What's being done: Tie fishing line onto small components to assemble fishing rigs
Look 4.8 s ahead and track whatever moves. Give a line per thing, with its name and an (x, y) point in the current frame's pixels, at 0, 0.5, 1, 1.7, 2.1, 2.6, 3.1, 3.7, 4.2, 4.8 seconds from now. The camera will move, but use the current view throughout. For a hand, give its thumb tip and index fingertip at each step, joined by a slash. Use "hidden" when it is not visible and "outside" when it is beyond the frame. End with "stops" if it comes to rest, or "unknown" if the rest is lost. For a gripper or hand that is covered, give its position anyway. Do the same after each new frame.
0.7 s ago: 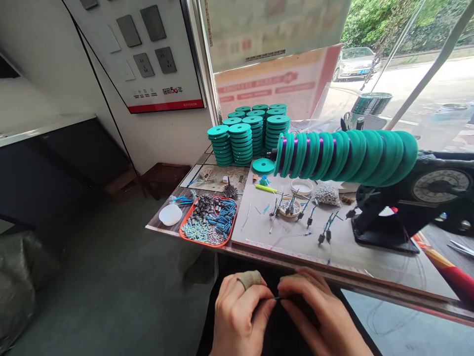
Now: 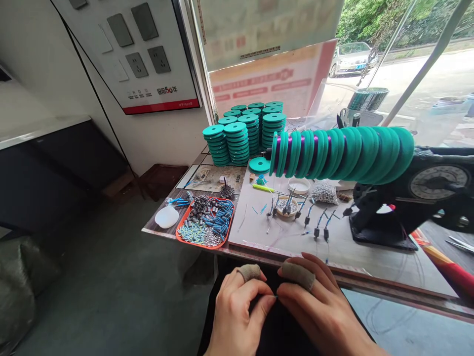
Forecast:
small blue fishing rig component: (276, 297) (277, 296) (275, 296) (277, 291) (276, 291) (299, 320) (311, 326) (327, 331) stops
left hand: (272, 294)/(274, 302) (272, 294)/(274, 302) (272, 295)/(274, 302) (271, 289)/(273, 299) (271, 289)/(274, 299) (294, 312)/(293, 327) (313, 324)/(310, 336) (321, 329)/(316, 344) (323, 328)/(316, 342) (327, 328)/(320, 342)
right hand: (286, 291)/(281, 299) (286, 288)/(281, 297) (286, 288)/(281, 294) (290, 285)/(283, 291) (287, 283)/(279, 289) (304, 326)/(297, 324) (316, 329)/(305, 330) (346, 324)/(318, 329) (334, 325)/(320, 335) (336, 320)/(314, 322)

